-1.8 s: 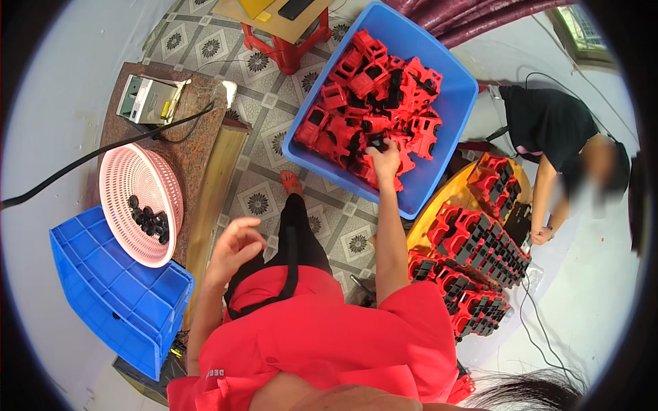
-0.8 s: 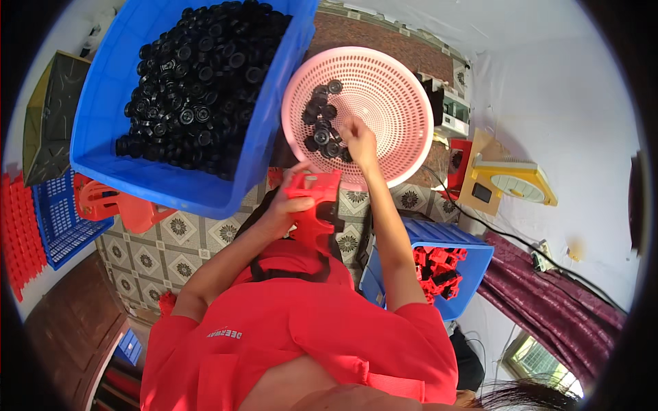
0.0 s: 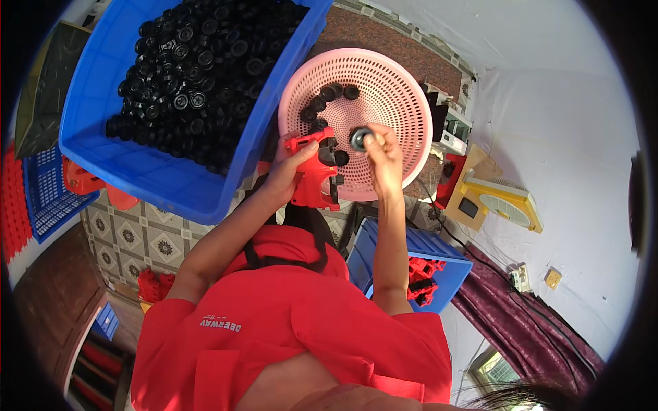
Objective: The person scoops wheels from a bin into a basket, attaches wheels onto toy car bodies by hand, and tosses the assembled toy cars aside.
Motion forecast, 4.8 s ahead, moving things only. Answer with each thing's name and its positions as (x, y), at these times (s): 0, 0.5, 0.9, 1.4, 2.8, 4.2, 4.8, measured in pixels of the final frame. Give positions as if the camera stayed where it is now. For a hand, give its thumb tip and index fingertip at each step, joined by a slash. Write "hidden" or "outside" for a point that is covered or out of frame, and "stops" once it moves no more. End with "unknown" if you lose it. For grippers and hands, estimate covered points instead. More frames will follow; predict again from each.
red toy car body: (315, 170) (333, 186) (329, 186) (313, 158) (328, 160) (324, 163) (318, 177)
black toy wheel: (361, 139) (350, 168) (346, 171) (322, 138) (344, 152) hidden hidden
black toy wheel: (351, 92) (351, 92) (351, 92) (352, 95) (352, 185) hidden hidden
black toy wheel: hidden hidden hidden hidden hidden (343, 149) (336, 175)
left hand: (313, 144)/(303, 132) (337, 162)/(317, 141) (345, 185)/(318, 147) (320, 145)/(299, 125) (318, 166)/(300, 120) (334, 157)/(307, 130) (334, 183)/(312, 145)
right hand: (363, 136)/(363, 125) (356, 165)/(358, 147) (345, 166)/(342, 140) (352, 98)/(359, 88) (358, 182)/(350, 143) (352, 155)/(354, 140) (336, 175)/(333, 141)

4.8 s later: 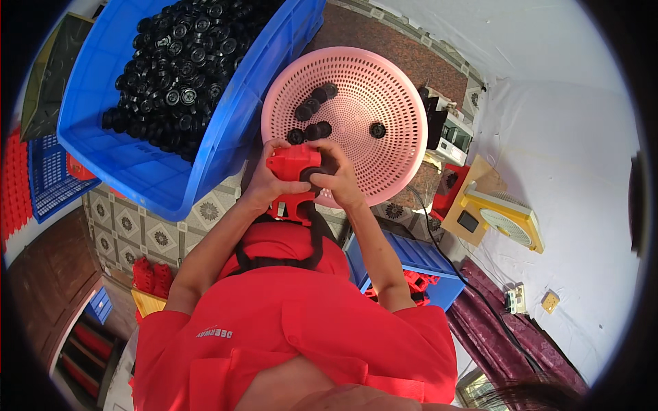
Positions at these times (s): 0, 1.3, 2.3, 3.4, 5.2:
red toy car body: (293, 180) (321, 143) hidden hidden hidden
red toy car body: hidden hidden hidden (382, 286) (299, 178)
black toy wheel: (313, 179) (352, 114) hidden hidden hidden
black toy wheel: (377, 129) (354, 181) hidden hidden hidden
left hand: (308, 187)/(290, 146) (336, 146)/(276, 81) unknown
right hand: (312, 179)/(312, 142) (355, 174)/(364, 114) (210, 212)/(214, 188) (375, 278)/(387, 285) (320, 167)/(326, 156)

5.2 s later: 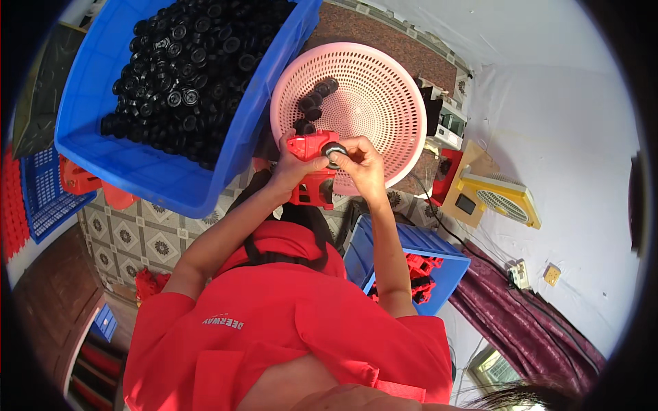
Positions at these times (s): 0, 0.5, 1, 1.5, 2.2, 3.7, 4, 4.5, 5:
red toy car body: (311, 170) (299, 184) (299, 155) (305, 142) (320, 155) (297, 189) (287, 178) (298, 142) (325, 132)
black toy wheel: (333, 154) (316, 172) (311, 131) (322, 120) hidden hidden hidden hidden hidden
black toy wheel: hidden hidden (338, 121) (328, 157) hidden hidden hidden hidden hidden
black toy wheel: hidden hidden hidden hidden hidden (315, 180) (301, 156) (313, 117) (357, 103)
black toy wheel: hidden hidden hidden hidden hidden (320, 142) (320, 142) (350, 135) (357, 164)
left hand: (323, 156)/(295, 131) (314, 178)/(289, 152) (309, 136)/(300, 126) (319, 127)/(289, 112) (298, 163)/(301, 118) (310, 187)/(291, 157) (297, 167)/(276, 146) (308, 124)/(278, 105) (312, 137)/(256, 80)
right hand: (333, 156)/(338, 146) (322, 159)/(310, 139) (336, 120)/(341, 115) (331, 155)/(329, 139) (347, 184)/(346, 134) (319, 181)/(310, 146) (322, 142)/(323, 123) (352, 135)/(356, 129) (361, 164)/(363, 97)

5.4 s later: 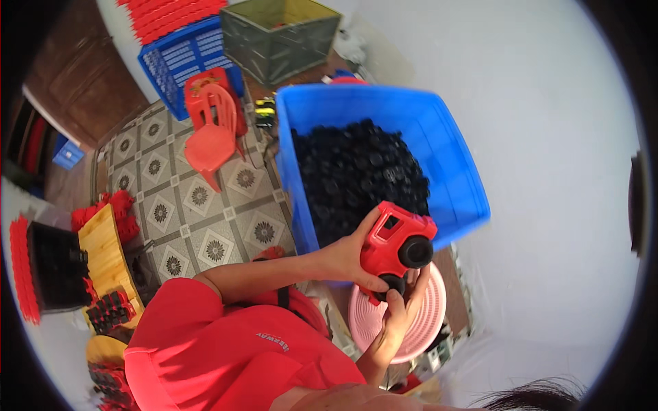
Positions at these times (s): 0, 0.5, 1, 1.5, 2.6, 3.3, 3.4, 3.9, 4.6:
red toy car body: (394, 247) (291, 60) hidden hidden hidden hidden hidden hidden hidden
red toy car body: hidden hidden hidden outside (339, 348) (345, 308) (350, 307) (347, 318) (342, 308)
black toy wheel: (415, 252) (305, 44) hidden hidden hidden hidden hidden hidden hidden
black toy wheel: (390, 287) (317, 70) hidden hidden hidden hidden hidden hidden hidden
black toy wheel: hidden hidden hidden hidden hidden (391, 303) (395, 313) (366, 320) (356, 311)
left hand: (380, 289)/(381, 207) (305, 68)/(291, 54) (350, 84)/(362, 74) (327, 390)/(335, 384) (350, 350)/(355, 340) (364, 299)/(362, 292) (370, 297)/(365, 288) (362, 320)/(358, 288) (357, 312)/(354, 282)
right hand: (386, 293)/(425, 254) (318, 217)/(348, 193) (344, 340)/(350, 337) (332, 404)/outside (333, 381)/(348, 383) (392, 303)/(398, 302) (396, 314)/(403, 310) (367, 321)/(373, 321) (363, 307)/(368, 293)

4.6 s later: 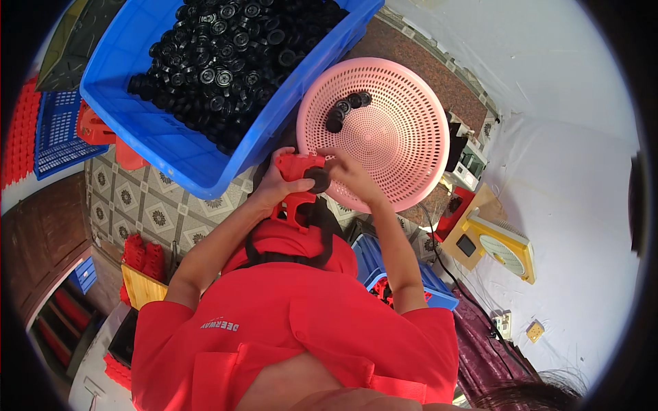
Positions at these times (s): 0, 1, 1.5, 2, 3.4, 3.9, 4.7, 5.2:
red toy car body: (297, 188) (332, 148) (336, 155) (338, 183) (305, 189) (320, 163) (358, 143) (56, 57)
black toy wheel: (316, 180) (351, 131) (357, 136) hidden hidden hidden hidden hidden
black toy wheel: hidden hidden hidden (352, 104) (323, 176) (336, 145) (403, 152) hidden
black toy wheel: hidden hidden hidden (344, 123) (344, 123) (364, 131) (376, 217) hidden
left hand: (313, 184)/(295, 147) (347, 134)/(319, 112) (349, 177)/(302, 120) (287, 127)/(330, 129) (318, 181)/(299, 157) (331, 149)/(307, 130) (369, 218)/(286, 81) (58, 44)/(55, 57)
right hand: (324, 169)/(323, 146) (357, 169)/(359, 159) (355, 170)/(358, 144) (363, 205)/(383, 158) (328, 169)/(327, 145) (366, 129)/(374, 127) (374, 191)/(404, 130) (189, 98)/(206, 61)

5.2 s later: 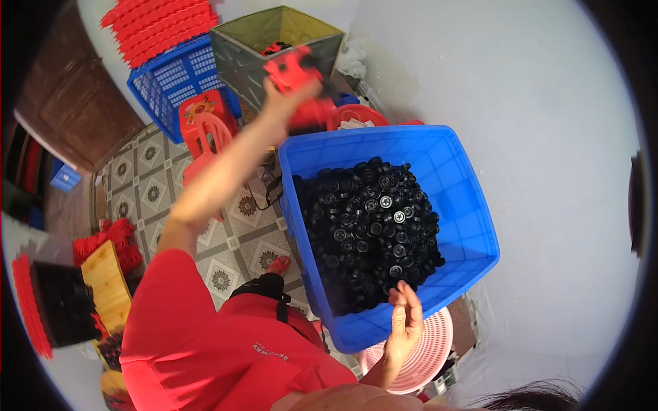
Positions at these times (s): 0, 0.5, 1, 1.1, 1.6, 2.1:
red toy car body: (298, 87) (287, 39) stops
pink plastic basket: (409, 347) (409, 347) (400, 342) (409, 342) (492, 348) (433, 380)
left hand: (316, 86)/(285, 73) (326, 62)/(328, 57) (387, 182)/(392, 177) (391, 193)/(396, 187) (399, 190)/(405, 183) (366, 105)/(370, 101)
right hand: (399, 303)/(410, 284) (392, 311)/(402, 307) (367, 369)/(371, 371) (371, 369)/(377, 372) (435, 389)/(437, 388) (388, 397)/(382, 396)

